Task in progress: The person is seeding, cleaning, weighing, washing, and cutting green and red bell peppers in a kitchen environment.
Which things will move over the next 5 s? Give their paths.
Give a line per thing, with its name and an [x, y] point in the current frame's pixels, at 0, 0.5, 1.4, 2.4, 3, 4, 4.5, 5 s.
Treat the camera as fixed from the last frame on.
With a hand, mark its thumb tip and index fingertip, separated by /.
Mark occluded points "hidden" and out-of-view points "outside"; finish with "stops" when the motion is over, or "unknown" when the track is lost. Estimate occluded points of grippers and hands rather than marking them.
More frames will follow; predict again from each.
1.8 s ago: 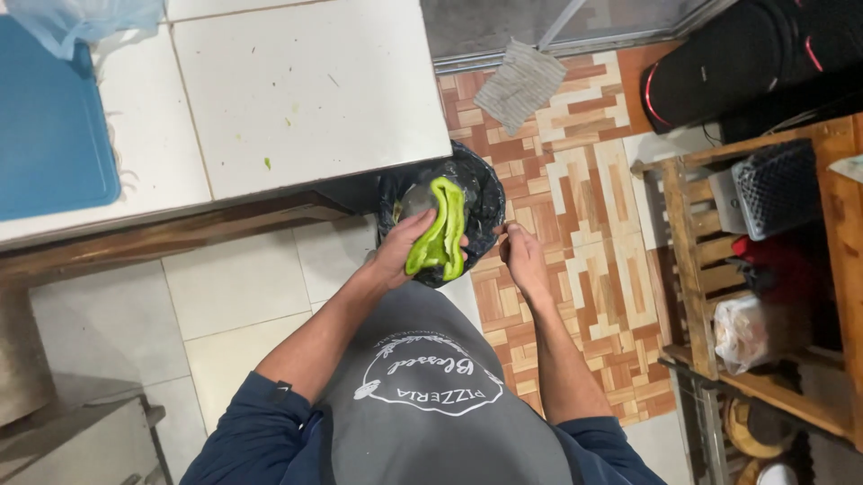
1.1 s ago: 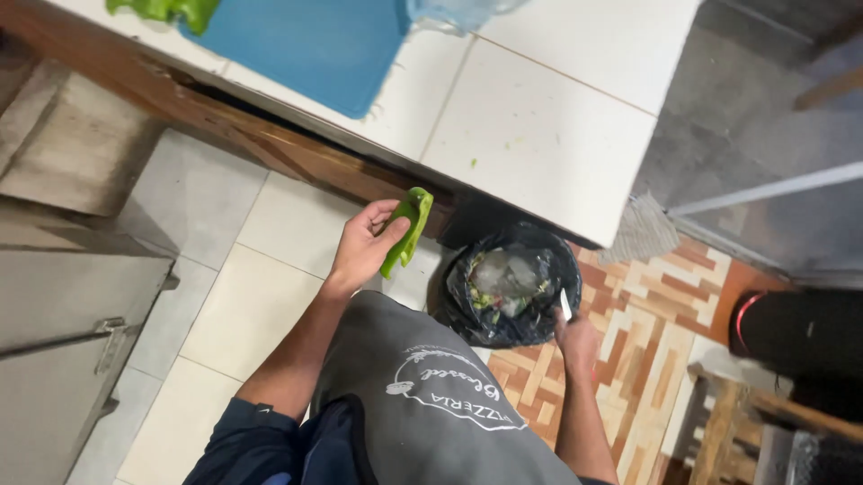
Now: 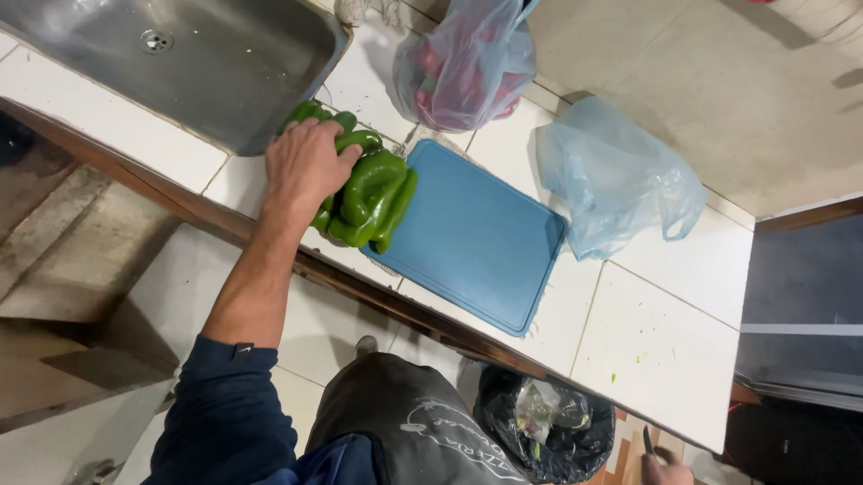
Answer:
bunch of green bell peppers: [359, 186] [353, 181] [346, 172] [349, 176] [337, 173] [97, 475] outside outside
red-handled knife: [649, 446] [637, 410] [602, 305] [602, 305] [602, 305] hidden hidden hidden
left hand: [355, 150]/[334, 129] [322, 141]/[297, 125] [339, 135]/[311, 104] [329, 156]/[320, 99] [302, 146]/[305, 123] outside outside outside
right hand: [648, 442]/[662, 441] [701, 401]/[709, 393] [324, 230]/[378, 173] [319, 208]/[366, 173] [318, 204]/[363, 166] outside outside outside

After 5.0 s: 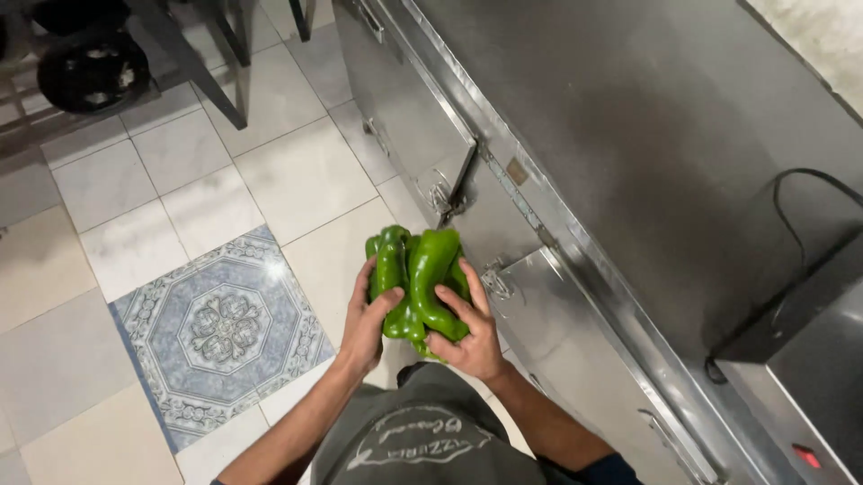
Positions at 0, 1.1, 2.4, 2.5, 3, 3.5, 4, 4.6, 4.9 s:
bunch of green bell peppers: [417, 287] outside outside outside outside outside outside [520, 103] [518, 326]
left hand: [398, 293]/[383, 256] outside outside outside outside outside outside [509, 100]/[543, 111] [519, 310]/[553, 321]
right hand: [431, 332]/[440, 286] outside outside outside outside outside outside [486, 114]/[523, 136] [489, 315]/[511, 362]

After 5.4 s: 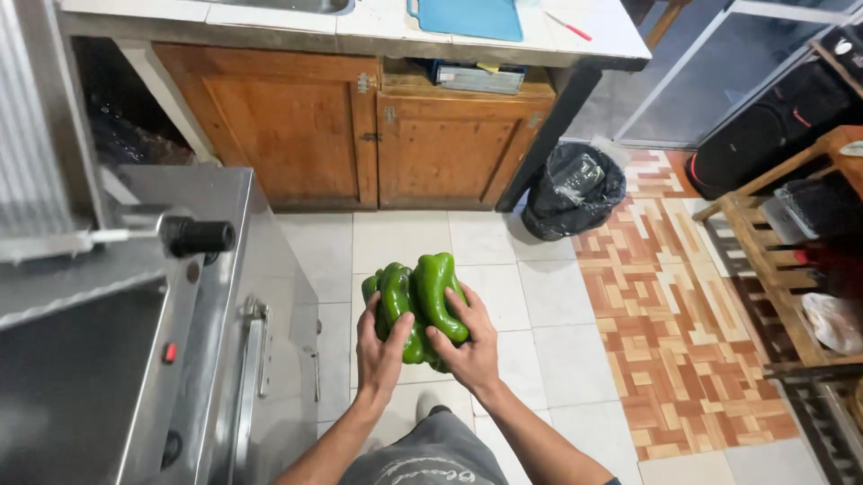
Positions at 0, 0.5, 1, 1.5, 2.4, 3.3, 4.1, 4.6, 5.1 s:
bunch of green bell peppers: [418, 310] [413, 103] [399, 5] outside [307, 8] stops
red-handled knife: [569, 27] [569, 27] [569, 27] [569, 27] [569, 27] [569, 27] [569, 27] [570, 29] [569, 47]
left hand: [406, 316]/[383, 292] [408, 102]/[384, 97] outside outside outside/[289, 5] outside outside outside outside
right hand: [432, 330]/[447, 289] [429, 108]/[437, 76] outside outside outside outside outside [573, 1]/outside [589, 16]/[592, 15]

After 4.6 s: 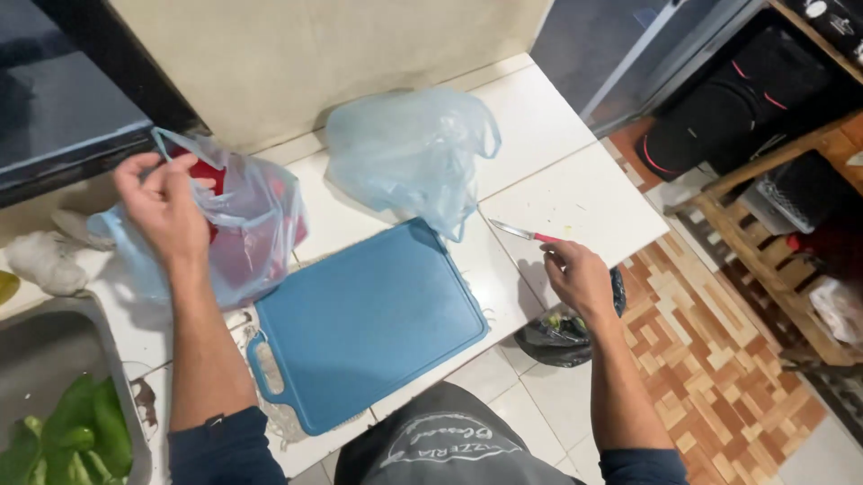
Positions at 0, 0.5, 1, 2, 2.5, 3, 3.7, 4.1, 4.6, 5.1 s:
red-handled knife: [534, 236] [534, 240] [570, 223] [630, 217] [619, 217] [610, 216] [590, 247] [598, 244] [594, 259] [618, 279]
plastic bag of red peppers: [227, 226] [206, 230] [213, 231] stops
red bell pepper: hidden hidden [232, 179] [633, 197] [638, 201] [632, 200] [631, 200] [629, 196] [606, 190] [557, 207]
left hand: [181, 167]/[162, 155] [210, 176]/[173, 150] [232, 202]/[216, 189] [645, 210]/[628, 191] [654, 213]/[623, 185] [645, 212]/[616, 184] [641, 212]/[617, 183] [645, 204]/[631, 176] [624, 195]/[605, 170] [581, 181]/[539, 174]
right hand: [549, 259]/[544, 249] [571, 242]/[573, 231] [609, 225]/[608, 222] [685, 230]/[683, 208] [678, 232]/[675, 207] [669, 237]/[661, 211] [630, 252]/[619, 232] [641, 247]/[627, 230] [646, 266]/[629, 246] [673, 283]/[653, 267]

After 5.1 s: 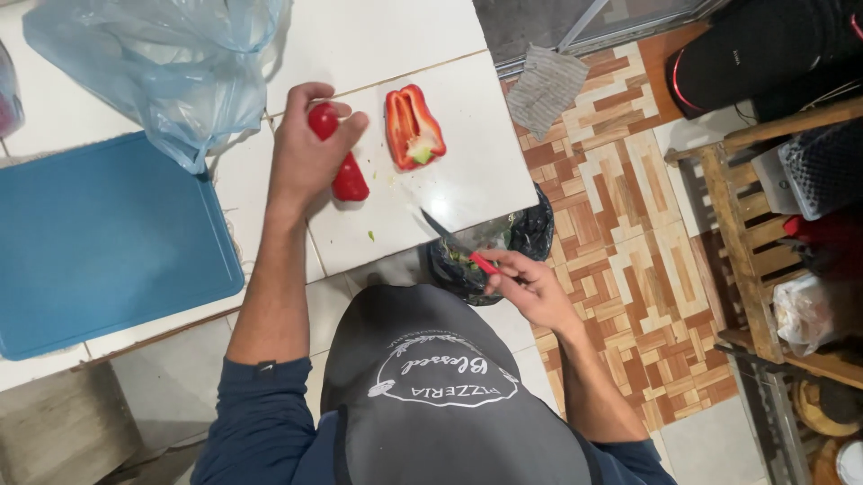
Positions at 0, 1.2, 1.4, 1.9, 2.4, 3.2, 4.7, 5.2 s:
red-handled knife: [468, 252] [604, 268] [601, 278] [598, 287] [591, 286] [565, 286] [583, 317] [583, 322]
red bell pepper: [338, 155] [553, 263] [565, 260] [567, 244] [581, 251] [576, 244] [569, 237] [558, 244]
left hand: [368, 125]/[334, 98] [573, 229]/[567, 242] [583, 226]/[579, 238] [565, 203]/[576, 215] [575, 215]/[582, 214] [573, 211]/[575, 202] [559, 209]/[567, 195] [558, 227]/[559, 207]
right hand: [494, 282]/[482, 255] [626, 295]/[614, 271] [624, 300]/[612, 280] [616, 303]/[605, 291] [596, 288]/[588, 294] [569, 280]/[563, 301] [588, 270]/[576, 302] [575, 263]/[571, 300]

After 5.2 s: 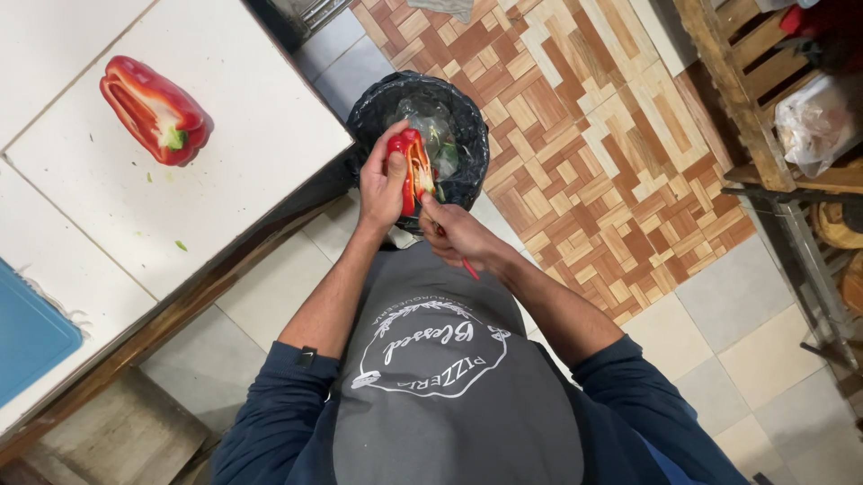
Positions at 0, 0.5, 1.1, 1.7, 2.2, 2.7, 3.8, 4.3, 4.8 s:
red-handled knife: [458, 253] [435, 198] [449, 158] [472, 161] [524, 138] [546, 94] [469, 139] [439, 159] [184, 162]
red bell pepper: [411, 171] [393, 169] [396, 183] [415, 168] [443, 166] [459, 169] [155, 309] outside hidden
left hand: [396, 153]/[404, 124] [370, 140]/[384, 127] [362, 147]/[400, 147] [419, 164]/[415, 131] [457, 190]/[442, 128] [487, 206]/[488, 154] [59, 313]/[102, 259] outside outside
right hand: [430, 189]/[442, 232] [419, 213]/[433, 213] [427, 166]/[442, 147] [462, 174]/[461, 177] [525, 153]/[507, 159] [560, 107]/[539, 108] [465, 154]/[469, 153] [434, 174]/[447, 167] [172, 185]/[155, 98]

